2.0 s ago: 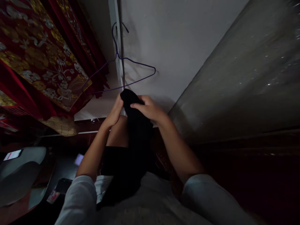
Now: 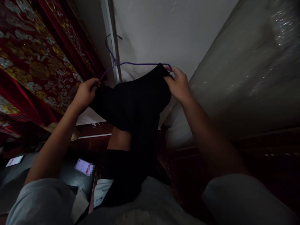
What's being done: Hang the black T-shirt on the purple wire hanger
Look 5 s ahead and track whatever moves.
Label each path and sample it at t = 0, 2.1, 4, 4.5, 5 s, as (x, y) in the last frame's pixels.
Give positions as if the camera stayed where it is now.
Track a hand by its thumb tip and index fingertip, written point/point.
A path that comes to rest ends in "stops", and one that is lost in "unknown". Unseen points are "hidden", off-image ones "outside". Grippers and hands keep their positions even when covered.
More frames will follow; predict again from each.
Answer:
black T-shirt: (136, 109) (126, 112) (127, 103) (135, 105) (127, 105)
purple wire hanger: (121, 67) (92, 71) hidden (120, 77) (120, 77)
left hand: (96, 89)/(101, 86) (93, 71)/(92, 77) (122, 124)/(126, 112) (132, 136)/(131, 132) (127, 137)/(127, 131)
right hand: (163, 75)/(163, 76) (146, 85)/(129, 99) unknown

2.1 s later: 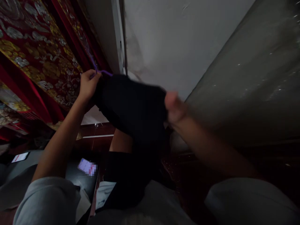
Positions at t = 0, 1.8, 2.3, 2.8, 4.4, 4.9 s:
black T-shirt: (134, 112) (133, 104) (142, 107) (134, 106) (131, 106) (139, 129)
purple wire hanger: (101, 71) hidden (131, 77) stops
left hand: (102, 71)/(100, 77) (128, 125)/(133, 113) (137, 137)/(137, 134) (133, 138)/(133, 133) unknown

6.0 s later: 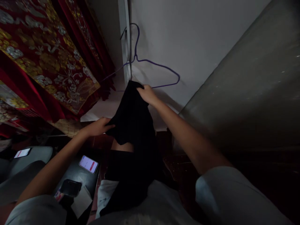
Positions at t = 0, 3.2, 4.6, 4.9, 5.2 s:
black T-shirt: (135, 122) (135, 102) (145, 100) (145, 99) (126, 136)
purple wire hanger: (137, 67) (130, 60) (142, 52) (140, 43) (93, 83)
left hand: (114, 125)/(113, 129) (83, 77)/(84, 84) (96, 99)/(94, 107) (105, 93)/(103, 94) (111, 81)/(118, 80)

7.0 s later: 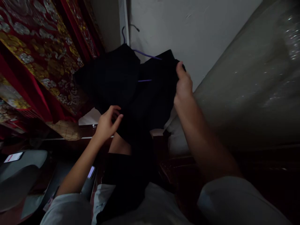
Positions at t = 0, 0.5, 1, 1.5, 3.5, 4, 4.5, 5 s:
black T-shirt: (134, 97) (140, 111) (130, 104) (135, 104) (129, 108) (144, 123) (142, 139) (135, 124)
purple wire hanger: (134, 55) (134, 75) (129, 75) stops
left hand: (123, 115)/(121, 110) (124, 110)/(124, 109) (127, 121)/(125, 123) (133, 125)/(133, 123) unknown
right hand: (179, 62)/(157, 67) (173, 81)/(172, 83) (141, 112)/(143, 110) (137, 126)/(138, 133) (136, 116)/(135, 121) (137, 128)/(141, 117) (141, 126)/(144, 129) (138, 95)/(138, 97)

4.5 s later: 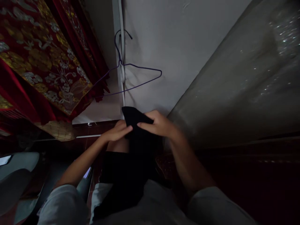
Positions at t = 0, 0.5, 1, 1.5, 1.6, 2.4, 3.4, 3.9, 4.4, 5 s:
black T-shirt: (140, 137) (132, 121) (142, 122) (138, 125) (137, 122) (143, 115) (141, 104) (143, 104) (134, 102) (116, 157)
purple wire hanger: (123, 72) (123, 72) (134, 70) (135, 71) (135, 71) (132, 67) (121, 64) (121, 65) (90, 67) (105, 110)
left hand: (133, 126)/(135, 129) (99, 118)/(102, 118) (104, 90)/(109, 82) (92, 118)/(97, 119) (87, 107)/(96, 106) (101, 90)/(105, 91) (99, 72)/(96, 74) (103, 78)/(102, 80) (102, 78)/(104, 72) (126, 106)/(123, 102)
right hand: (139, 124)/(142, 127) (134, 91)/(134, 93) (154, 92)/(159, 95) (151, 92)/(157, 96) (150, 93)/(155, 97) (169, 77)/(170, 77) unknown

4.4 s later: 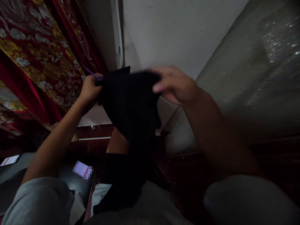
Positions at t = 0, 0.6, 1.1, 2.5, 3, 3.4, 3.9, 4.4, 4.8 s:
black T-shirt: (132, 106) (114, 155) (131, 108) (133, 107) (130, 106) (132, 107) (127, 108) (131, 117) (135, 115)
purple wire hanger: (94, 75) (104, 112) (137, 69) (129, 72) stops
left hand: (104, 85)/(106, 79) (122, 110)/(121, 106) (92, 98)/(95, 97) (134, 137)/(131, 146) (135, 137)/(119, 125) (136, 138)/(126, 125) (132, 136)/(128, 125) (139, 96)/(136, 96) (137, 99)/(136, 101)
right hand: (146, 80)/(138, 83) (121, 121)/(112, 101) (150, 100)/(156, 78) (143, 126)/(142, 128) (133, 136)/(135, 137) (138, 133)/(138, 136) (135, 87)/(137, 88) (131, 88)/(132, 88) (135, 91)/(136, 94)

